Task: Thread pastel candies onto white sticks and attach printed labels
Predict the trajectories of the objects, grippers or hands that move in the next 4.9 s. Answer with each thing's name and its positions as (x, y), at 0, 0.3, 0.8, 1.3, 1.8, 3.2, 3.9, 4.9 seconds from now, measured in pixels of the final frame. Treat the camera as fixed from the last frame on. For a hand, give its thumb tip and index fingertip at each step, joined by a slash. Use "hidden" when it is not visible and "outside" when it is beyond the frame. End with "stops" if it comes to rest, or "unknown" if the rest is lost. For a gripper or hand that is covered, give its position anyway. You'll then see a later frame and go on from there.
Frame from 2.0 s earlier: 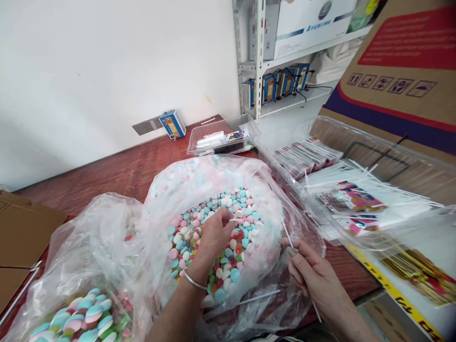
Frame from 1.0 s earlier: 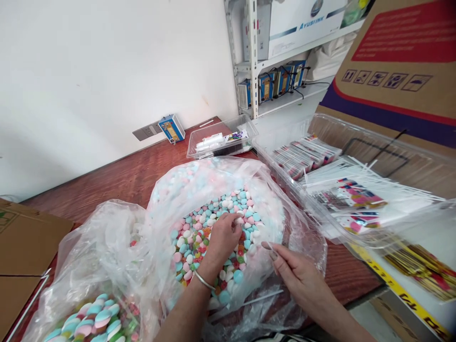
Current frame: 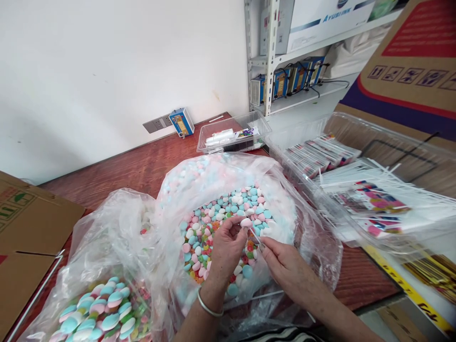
white stick: (274, 263) (277, 269) (268, 263) (257, 260) (248, 254) (265, 249) (266, 263) (253, 270)
pink and white marshmallow: (246, 223) (249, 226) (253, 241) (244, 241) (237, 240) (257, 230) (255, 246) (241, 254)
left hand: (249, 224)/(247, 220) (252, 229)/(251, 224) (232, 252)/(232, 232) (212, 230)/(215, 228) (216, 226)/(217, 226) (206, 245)/(212, 240) (219, 230)/(224, 231) (235, 250)/(233, 249)
right hand: (261, 245)/(258, 257) (260, 244)/(257, 257) (255, 249)/(263, 265) (251, 253)/(251, 264) (244, 252)/(244, 263) (263, 249)/(257, 252) (265, 265)/(258, 266) (255, 272)/(252, 283)

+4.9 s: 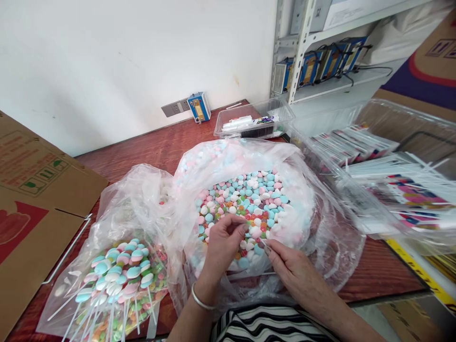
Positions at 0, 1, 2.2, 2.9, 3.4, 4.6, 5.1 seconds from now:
white stick: (266, 247) (267, 252) (249, 250) (255, 248) (288, 232) (299, 221) (283, 228)
pink and white marshmallow: (255, 232) (256, 239) (237, 235) (248, 239) (282, 220) (294, 209) (277, 220)
green gummy candy: hidden hidden (229, 228) (257, 219) (277, 213) (292, 199) (271, 213)
blue marshmallow: hidden hidden hidden hidden hidden (277, 206) (256, 203)
left hand: (251, 226)/(248, 225) (205, 237)/(210, 235) (225, 225)/(225, 224) (242, 224)/(257, 237) (254, 193)/(261, 192) (284, 210)/(281, 203) (262, 204)/(258, 202)
right hand: (268, 249)/(264, 258) (266, 256)/(267, 269) (250, 251)/(249, 265) (256, 252)/(246, 253) (286, 230)/(280, 239) (290, 220)/(284, 218) (282, 228)/(279, 240)

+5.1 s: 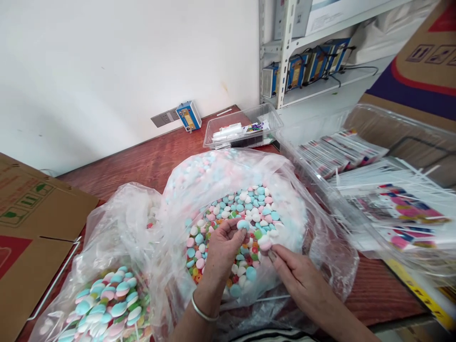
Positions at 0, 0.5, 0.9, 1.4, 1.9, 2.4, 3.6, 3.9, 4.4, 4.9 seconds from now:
white stick: (271, 253) (270, 256) (270, 256) (268, 257) (264, 259) (265, 252) (263, 259) stops
pink and white marshmallow: (265, 243) (263, 250) (263, 250) (258, 247) (258, 249) (259, 245) (256, 253) stops
green gummy candy: (259, 235) (256, 242) (256, 242) (253, 240) (254, 244) (254, 240) (250, 247) (247, 249) stops
blue marshmallow: (243, 225) (239, 222) (242, 225) (247, 229) (249, 239) (248, 233) (244, 243) (242, 245) (244, 243) (241, 246)
left hand: (249, 227)/(246, 222) (244, 225)/(241, 217) (246, 230)/(243, 219) (247, 234)/(249, 224) (245, 253)/(246, 230) (204, 243)/(209, 242) (227, 235)/(229, 239) (221, 232)/(224, 237) (229, 244)/(230, 246) (224, 238)/(225, 237)
right hand: (270, 253)/(268, 266) (269, 259)/(271, 276) (267, 260)/(267, 276) (260, 255)/(257, 266) (259, 252)/(254, 261) (265, 256)/(265, 269) (264, 262)/(263, 274) (261, 261)/(261, 275) (264, 261)/(264, 274) (265, 264)/(264, 275)

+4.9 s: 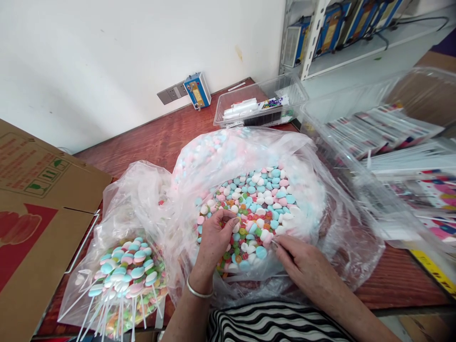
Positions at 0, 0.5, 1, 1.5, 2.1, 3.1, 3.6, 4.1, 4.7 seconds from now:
white stick: (274, 242) (274, 242) (274, 242) (274, 243) (272, 251) (265, 271) (259, 264) (263, 264) (276, 240)
pink and white marshmallow: (266, 237) (267, 237) (267, 237) (266, 237) (266, 243) (257, 265) (252, 259) (257, 257) (271, 234)
green gummy candy: (259, 232) (260, 232) (260, 232) (259, 231) (261, 238) (251, 260) (244, 253) (253, 251) (266, 228)
blue marshmallow: (253, 227) (254, 228) (254, 227) (252, 226) (256, 232) (243, 255) (237, 248) (249, 247) (262, 222)
yellow gummy candy: (236, 219) (238, 220) (242, 221) (245, 221) (251, 229) (237, 252) (230, 246) hidden hidden
left hand: (235, 219)/(237, 218) (237, 221)/(241, 218) (242, 224)/(245, 218) (246, 220)/(247, 221) (216, 238)/(218, 231) (231, 251)/(228, 250) (228, 241)/(232, 235) (239, 236)/(254, 248) (220, 195)/(225, 194)
right hand: (277, 245)/(275, 255) (278, 246)/(274, 254) (277, 246)/(273, 254) (278, 249)/(270, 253) (271, 258)/(269, 267) (267, 273)/(269, 288) (269, 276)/(253, 265) (263, 267)/(250, 256) (277, 244)/(270, 249)

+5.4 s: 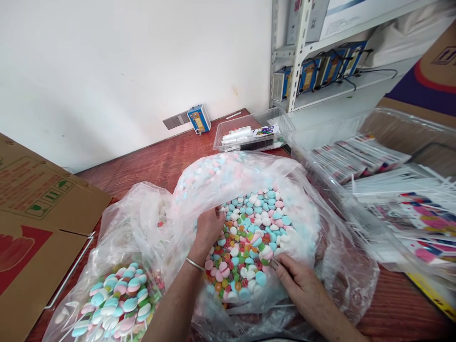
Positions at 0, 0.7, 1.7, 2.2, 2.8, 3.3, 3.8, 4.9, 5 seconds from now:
white stick: (274, 259) (271, 261) (275, 241) (276, 263) (274, 262) (259, 262) (255, 268) hidden hidden
pink and white marshmallow: (267, 253) (265, 254) (268, 232) (270, 255) (268, 255) (255, 253) (251, 259) hidden hidden
green gummy candy: (261, 247) (260, 247) (263, 225) (264, 248) (262, 248) (250, 246) (248, 252) hidden hidden
blue marshmallow: (256, 241) (255, 242) (259, 219) (258, 242) (257, 241) (245, 239) (245, 245) hidden hidden
yellow gummy candy: hidden hidden hidden (253, 236) (252, 236) (240, 233) hidden hidden hidden
pink and white marshmallow: hidden hidden (251, 234) (240, 227) (245, 230) (236, 227) (236, 232) hidden hidden
left hand: (222, 212)/(223, 213) (220, 209)/(219, 211) (255, 237)/(252, 230) (244, 230)/(240, 222) (246, 236)/(246, 226) (233, 220)/(238, 224) (239, 239)/(240, 234) (127, 281)/(119, 264) (149, 280)/(145, 264)
right hand: (274, 262)/(273, 274) (273, 263)/(273, 277) (273, 247)/(267, 250) (279, 268)/(276, 278) (274, 265)/(272, 279) (263, 268)/(255, 266) (258, 268)/(247, 251) (286, 302)/(285, 309) (291, 305)/(290, 316)

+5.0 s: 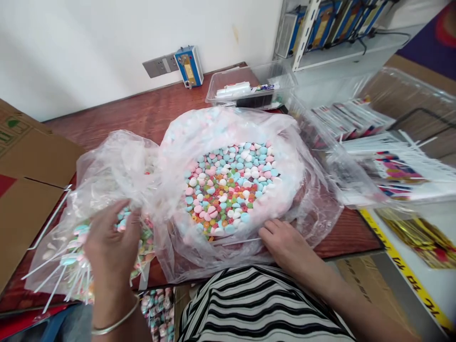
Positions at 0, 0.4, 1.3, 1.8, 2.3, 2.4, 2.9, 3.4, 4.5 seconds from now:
white stick: (244, 241) (259, 226) (305, 204) (304, 207) (298, 207) (300, 207) (289, 208) (270, 205) (272, 210)
white marshmallow: hidden hidden hidden hidden hidden hidden (248, 170) (252, 170) (263, 190)
left hand: (138, 212)/(132, 201) (241, 219)/(246, 215) (261, 211)/(278, 204) (243, 165)/(242, 163) (248, 166)/(248, 168) (249, 166)/(251, 172) (251, 172)/(251, 168) (256, 169)/(250, 170) (256, 200)/(262, 184)
right hand: (268, 236)/(266, 243) (282, 235)/(275, 236) (302, 185)/(292, 181) (302, 188)/(285, 190) (297, 187)/(281, 192) (298, 187)/(282, 192) (284, 193)/(273, 187) (269, 196)/(256, 195) (265, 195)/(263, 207)

